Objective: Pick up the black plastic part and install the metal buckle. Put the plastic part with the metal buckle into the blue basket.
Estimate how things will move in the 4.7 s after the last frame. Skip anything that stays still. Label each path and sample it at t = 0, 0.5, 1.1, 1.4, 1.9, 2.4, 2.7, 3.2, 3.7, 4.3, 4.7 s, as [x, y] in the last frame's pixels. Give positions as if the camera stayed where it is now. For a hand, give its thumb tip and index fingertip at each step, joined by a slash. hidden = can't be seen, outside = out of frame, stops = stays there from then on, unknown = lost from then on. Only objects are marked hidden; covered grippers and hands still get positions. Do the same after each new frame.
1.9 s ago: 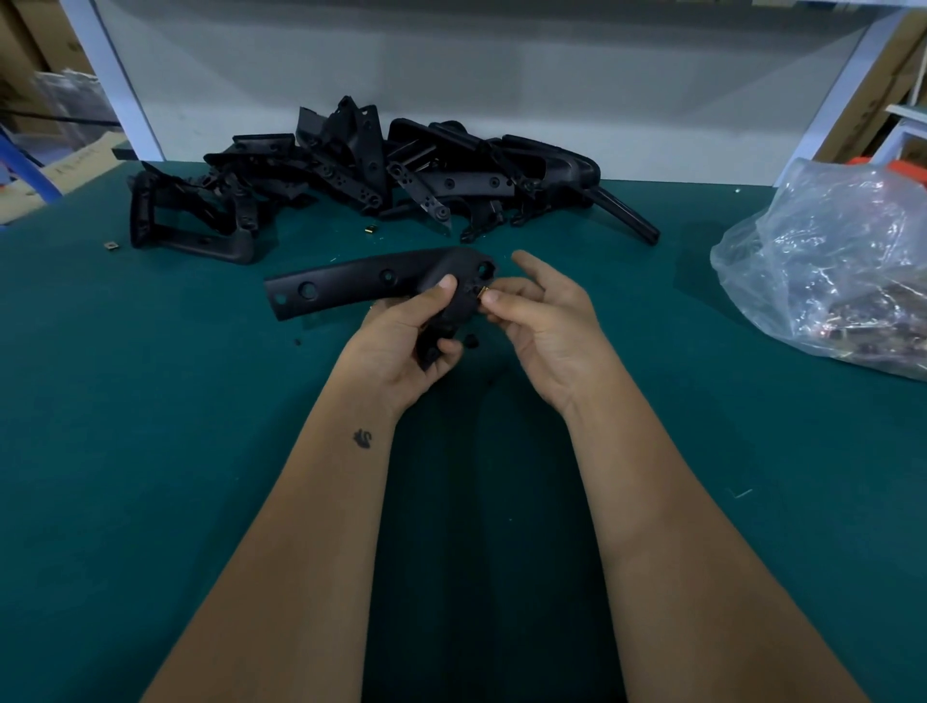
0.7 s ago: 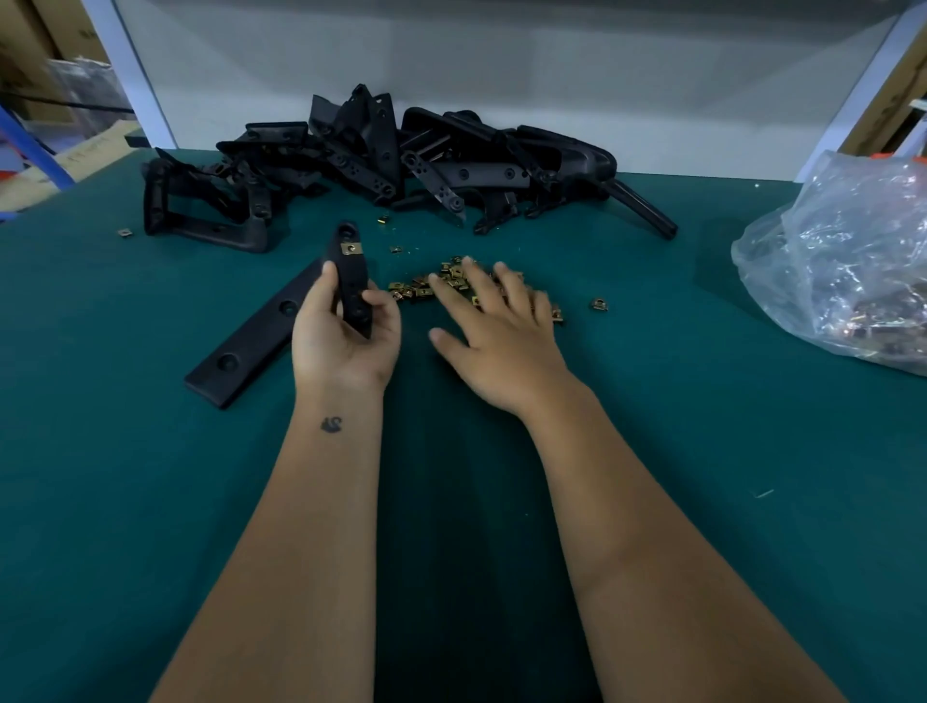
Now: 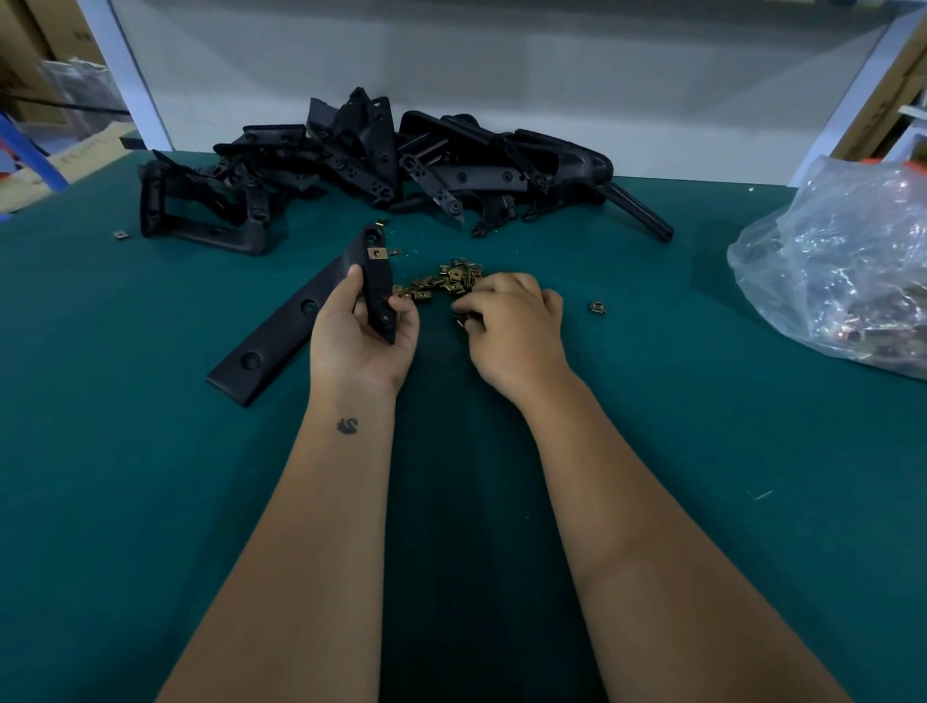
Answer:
black angled plastic part: [319, 307] [344, 290] [382, 281] [390, 271] [401, 263] [400, 258] [406, 241] [538, 258] outside hidden hidden
small brass metal buckle: [378, 252] [415, 254] [436, 226] [451, 225] [465, 227] [463, 216] [480, 224] [774, 309] outside hidden hidden
small brass metal buckle: hidden [465, 328] [492, 261] [484, 268] [476, 275] [457, 268] hidden hidden hidden hidden hidden
left hand: [371, 269]/[379, 273] [404, 268]/[415, 272] [438, 262]/[450, 260] [437, 259]/[456, 260] [444, 260]/[467, 262] [443, 253]/[459, 252] [459, 257]/[449, 254] [559, 293]/[564, 291] outside unknown
right hand: [467, 312]/[453, 293] [464, 324]/[461, 320] [492, 266]/[496, 256] [483, 281]/[488, 266] [469, 286]/[466, 273] [453, 273]/[456, 272] [466, 273]/[456, 281] [583, 300]/[557, 307] outside unknown

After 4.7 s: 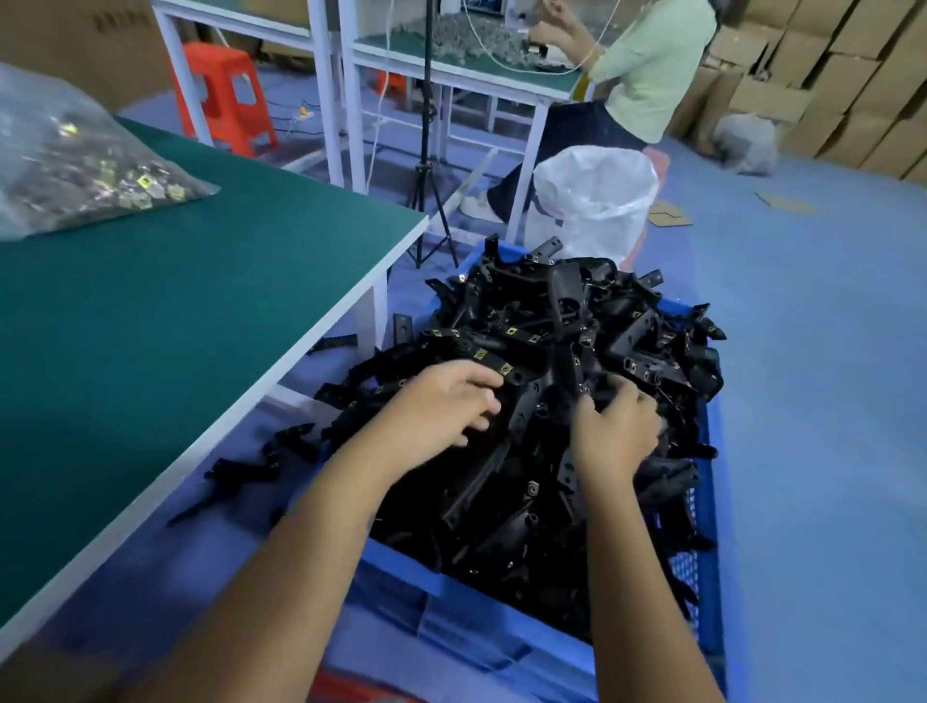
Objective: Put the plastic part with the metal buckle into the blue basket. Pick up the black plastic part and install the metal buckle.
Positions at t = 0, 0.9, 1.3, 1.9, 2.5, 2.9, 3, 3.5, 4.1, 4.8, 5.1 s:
left hand: [487, 390]/[509, 384] outside unknown
right hand: [590, 398]/[612, 381] outside outside outside outside outside outside outside outside outside outside

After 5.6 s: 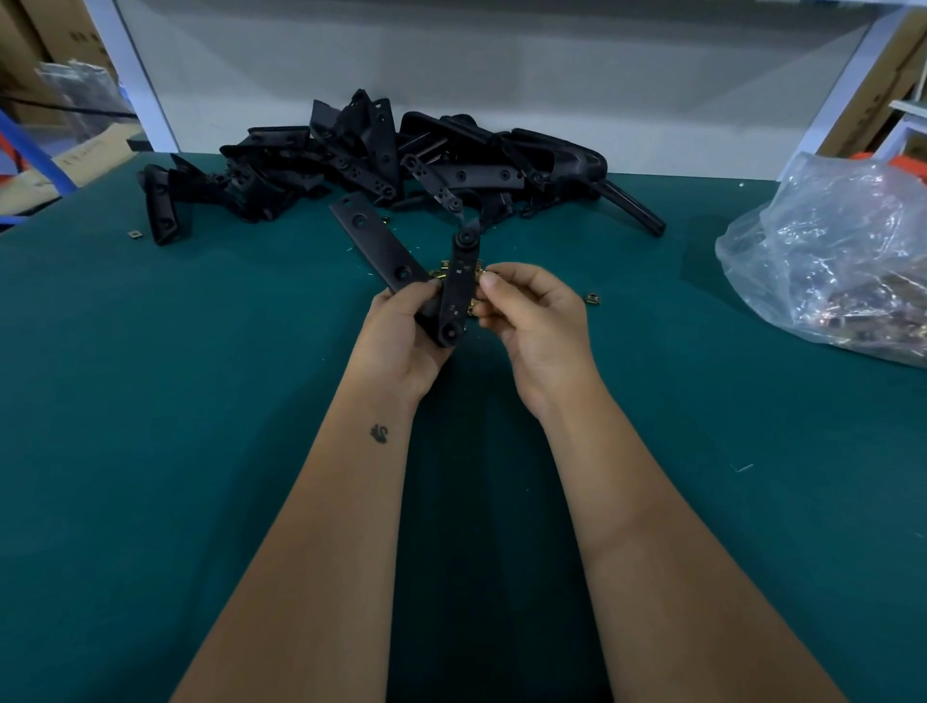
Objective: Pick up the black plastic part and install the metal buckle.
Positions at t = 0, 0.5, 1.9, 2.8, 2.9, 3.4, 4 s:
black angled plastic part: [408, 277] [414, 273] [329, 285] [337, 286] [336, 286] [383, 282] [395, 273]
small brass metal buckle: [481, 272] [487, 271] [377, 243] [381, 242] [381, 243] [431, 241] [458, 249]
small brass metal buckle: hidden hidden hidden [453, 325] [464, 302] [494, 282] [473, 293]
left hand: [437, 286]/[434, 276] [455, 270]/[433, 275] [366, 257]/[367, 262] [373, 257]/[380, 258] [375, 257]/[380, 260] [426, 273]/[421, 271] [448, 279]/[438, 259]
right hand: [481, 283]/[482, 277] [486, 274]/[479, 273] [470, 318]/[461, 291] [455, 322]/[451, 318] [461, 331]/[460, 325] [487, 290]/[492, 279] [469, 300]/[473, 286]

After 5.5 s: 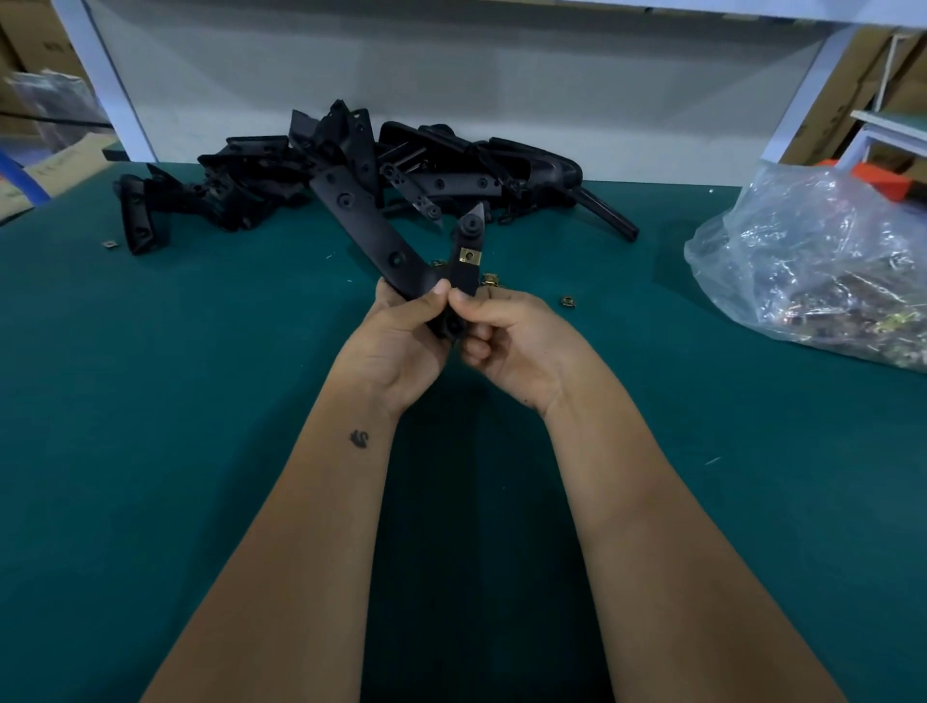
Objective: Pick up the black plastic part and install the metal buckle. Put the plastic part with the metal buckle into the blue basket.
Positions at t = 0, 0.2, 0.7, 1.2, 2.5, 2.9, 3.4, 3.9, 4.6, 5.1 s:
black angled plastic part: [401, 265] [396, 277] [634, 291] outside hidden hidden hidden hidden hidden hidden
black angled plastic part: [445, 184] [445, 184] [445, 184] [445, 184] [445, 184] [445, 184] [445, 184] [439, 186] [395, 248] [312, 271]
small brass metal buckle: [469, 257] [453, 245] [747, 280] outside hidden hidden hidden hidden hidden hidden
left hand: [453, 284]/[436, 274] [449, 279]/[460, 266] [705, 321]/[681, 295] outside [630, 334]/[668, 350] [446, 296]/[463, 299] [399, 273]/[408, 266] [404, 274]/[410, 266] [408, 288]/[409, 281] [366, 287]/[343, 268]
right hand: [446, 299]/[486, 315] [479, 268]/[460, 296] [722, 329]/[730, 346] outside [744, 349]/[724, 321] [517, 314]/[502, 303] [413, 220]/[396, 223] [448, 216]/[433, 212] [506, 304]/[485, 300] [466, 309]/[453, 288]

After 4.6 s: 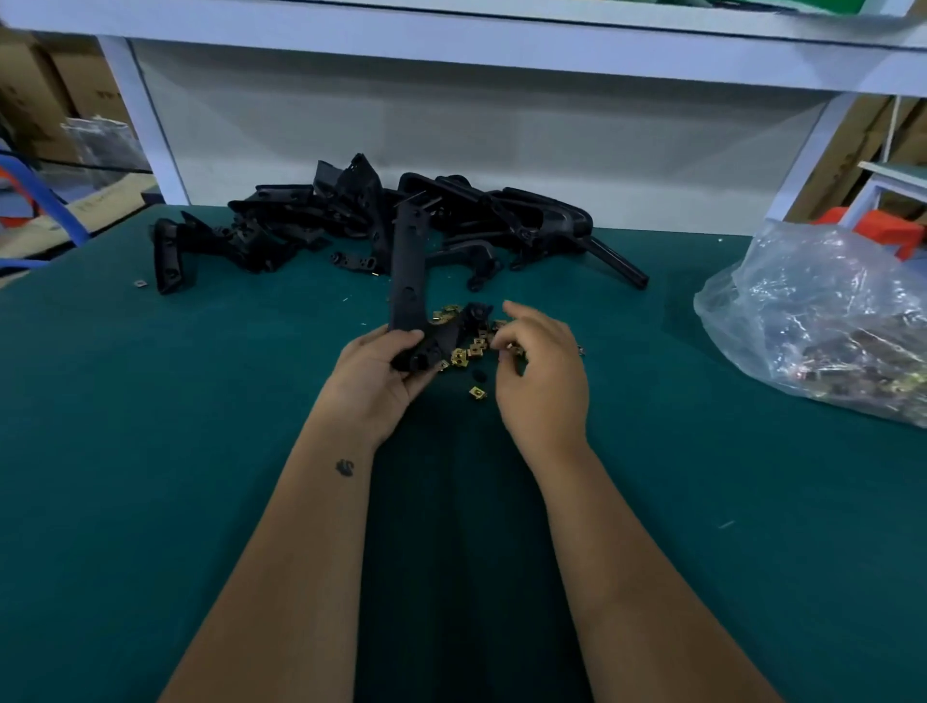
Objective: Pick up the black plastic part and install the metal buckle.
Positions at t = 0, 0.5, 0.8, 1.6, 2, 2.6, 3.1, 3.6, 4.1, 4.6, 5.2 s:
black angled plastic part: [408, 297] [328, 317] [326, 315] [378, 318] [346, 322] [395, 314] [411, 316] [332, 328] [361, 323] [375, 321] [382, 319]
small brass metal buckle: hidden hidden [451, 371] [445, 441] [440, 447] [488, 312] [482, 323] [384, 290] [415, 289] [431, 293] [440, 295]
small brass metal buckle: hidden hidden hidden [477, 393] [477, 393] [477, 393] [477, 393] [477, 393] [474, 352] [482, 337] [462, 348]
left hand: [420, 336]/[421, 330] [379, 333]/[358, 314] [382, 332]/[362, 306] [431, 310]/[434, 315] [398, 301]/[401, 303] [443, 312]/[446, 311] [465, 322]/[462, 319] [379, 298]/[388, 303] [410, 305]/[413, 305] [422, 309]/[427, 311] [432, 312]/[444, 314]
right hand: [516, 353]/[495, 350] [476, 357]/[464, 335] [440, 365]/[436, 352] [499, 329]/[496, 341] [440, 452]/[421, 433] [485, 324]/[483, 316] [477, 326]/[476, 327] [502, 326]/[494, 327] [470, 357]/[471, 341] [486, 340]/[480, 336] [459, 353]/[457, 342]

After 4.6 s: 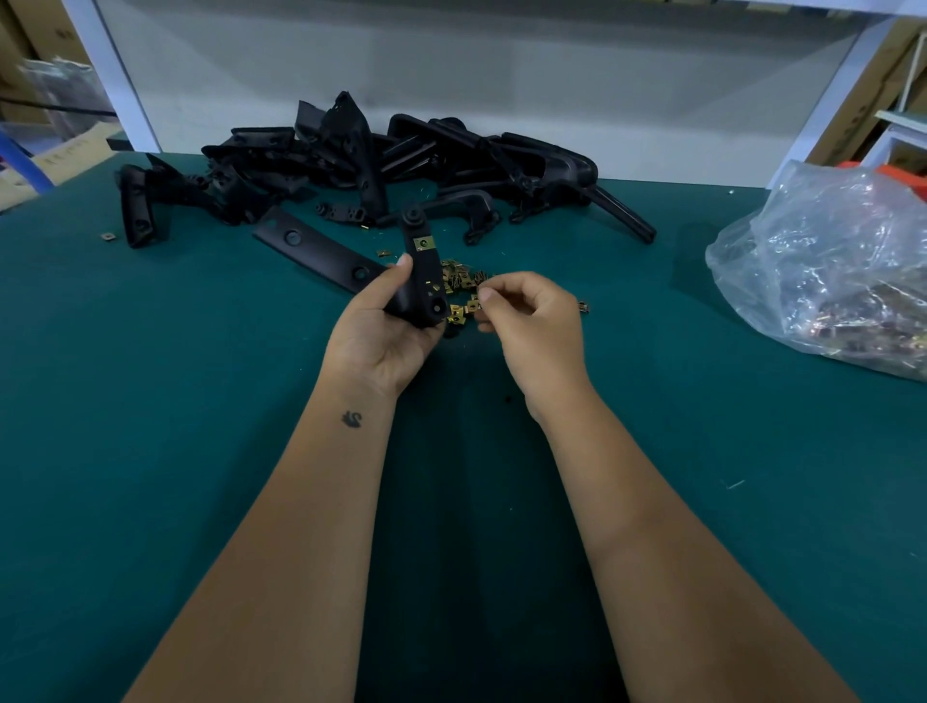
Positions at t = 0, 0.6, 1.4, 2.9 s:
black angled plastic part: [365, 274] [373, 273] [374, 272] outside
small brass metal buckle: [424, 244] [435, 247] [448, 240] outside
small brass metal buckle: [481, 290] [459, 301] hidden outside
left hand: [415, 261]/[420, 263] [426, 263]/[440, 267] [445, 264]/[420, 256] outside
right hand: [485, 294]/[479, 289] [456, 309]/[454, 296] [447, 279]/[448, 279] outside

